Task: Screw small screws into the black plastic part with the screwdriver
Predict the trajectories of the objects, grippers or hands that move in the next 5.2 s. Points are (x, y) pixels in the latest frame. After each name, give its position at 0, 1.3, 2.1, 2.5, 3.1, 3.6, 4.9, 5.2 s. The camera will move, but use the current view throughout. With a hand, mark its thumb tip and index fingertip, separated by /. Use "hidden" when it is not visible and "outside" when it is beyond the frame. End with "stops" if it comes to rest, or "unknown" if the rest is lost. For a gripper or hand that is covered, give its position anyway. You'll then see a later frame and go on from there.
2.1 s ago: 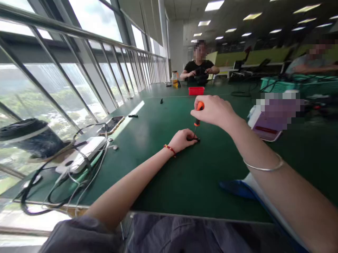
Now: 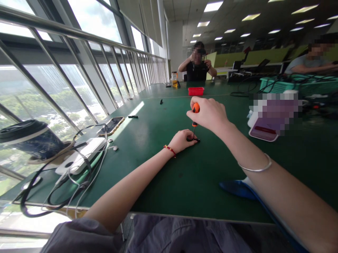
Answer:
orange and black screwdriver: (195, 122) (202, 121) (199, 120) (197, 121) (200, 108) (199, 131) stops
left hand: (196, 142)/(192, 142) (196, 142)/(193, 142) (196, 142)/(195, 142) (196, 142)/(195, 142) (194, 141)/(195, 140) (194, 139)/(195, 137) (191, 138)/(196, 137) (190, 138)/(196, 137)
right hand: (190, 112)/(193, 111) (197, 107)/(201, 113) (195, 112)/(196, 112) (191, 116)/(193, 117) (201, 115)/(198, 115) (198, 138)/(197, 136) stops

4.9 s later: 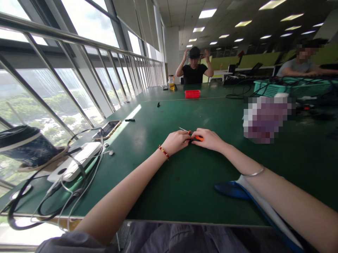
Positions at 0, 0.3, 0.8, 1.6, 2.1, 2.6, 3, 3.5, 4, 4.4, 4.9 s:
orange and black screwdriver: (194, 135) (194, 136) (193, 132) (203, 124) (201, 127) (201, 128) (199, 130) stops
small black plastic part: (190, 140) (190, 141) (188, 139) (189, 142) (187, 140) (132, 130) (132, 132) stops
left hand: (188, 141)/(193, 140) (187, 141)/(193, 140) (185, 140)/(189, 138) (187, 143)/(188, 143) (185, 142)/(186, 142) (134, 131)/(131, 130) stops
right hand: (193, 142)/(193, 140) (193, 142)/(192, 140) (192, 140)/(192, 137) (200, 129)/(199, 130) (200, 132)/(199, 133) (200, 133)/(198, 133) (199, 135)/(197, 135) stops

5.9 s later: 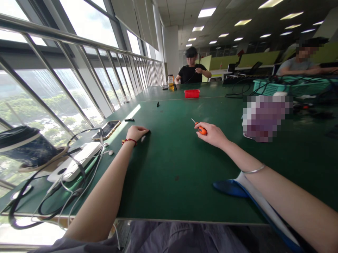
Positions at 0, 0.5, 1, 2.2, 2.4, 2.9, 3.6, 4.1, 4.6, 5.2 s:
orange and black screwdriver: (200, 128) (213, 119) (209, 122) (208, 122) (201, 125) (202, 114) (201, 117) (198, 117) (201, 118) (201, 117)
small black plastic part: (147, 133) (192, 140) stops
left hand: (149, 131)/(147, 131) (194, 143)/(196, 141) (193, 142)/(194, 142) stops
right hand: (198, 133)/(196, 130) (210, 112)/(214, 117) (205, 116)/(211, 121) (205, 108)/(208, 122) (196, 110)/(199, 119) (198, 101)/(204, 106) (198, 105)/(201, 110) (195, 101)/(197, 112) (198, 108)/(199, 111) (198, 109)/(197, 108)

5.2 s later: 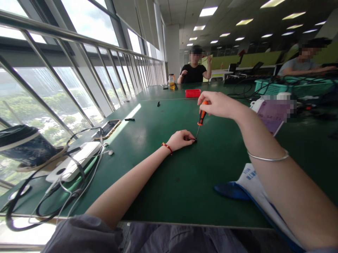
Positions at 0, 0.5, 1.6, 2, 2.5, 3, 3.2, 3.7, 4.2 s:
right hand: (199, 109)/(199, 108) (197, 106)/(202, 112) (198, 108)/(205, 113) (198, 110)/(205, 116) (198, 107)/(205, 116) (198, 112)/(201, 110) (198, 106)/(207, 114) (198, 111)/(201, 113) (197, 108)/(204, 114)

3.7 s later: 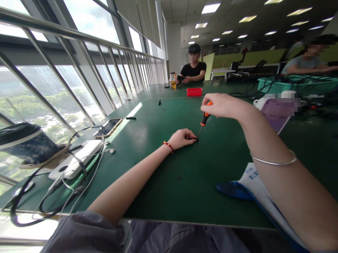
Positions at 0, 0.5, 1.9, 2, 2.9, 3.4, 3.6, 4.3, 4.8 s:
orange and black screwdriver: (205, 119) (206, 119) (206, 119) (205, 119) (202, 116) (200, 117) (199, 118) stops
left hand: (195, 142)/(196, 140) (195, 141)/(196, 140) (195, 142)/(196, 140) (195, 142)/(196, 140) (195, 141)/(194, 141) (196, 142)/(189, 141) stops
right hand: (200, 109)/(203, 112) (199, 107)/(206, 113) (201, 110)/(205, 112) (202, 115)/(201, 111) (198, 107)/(200, 111) (196, 110)/(198, 113) (196, 110)/(198, 113) (194, 113)/(195, 109) (192, 108)/(196, 113)

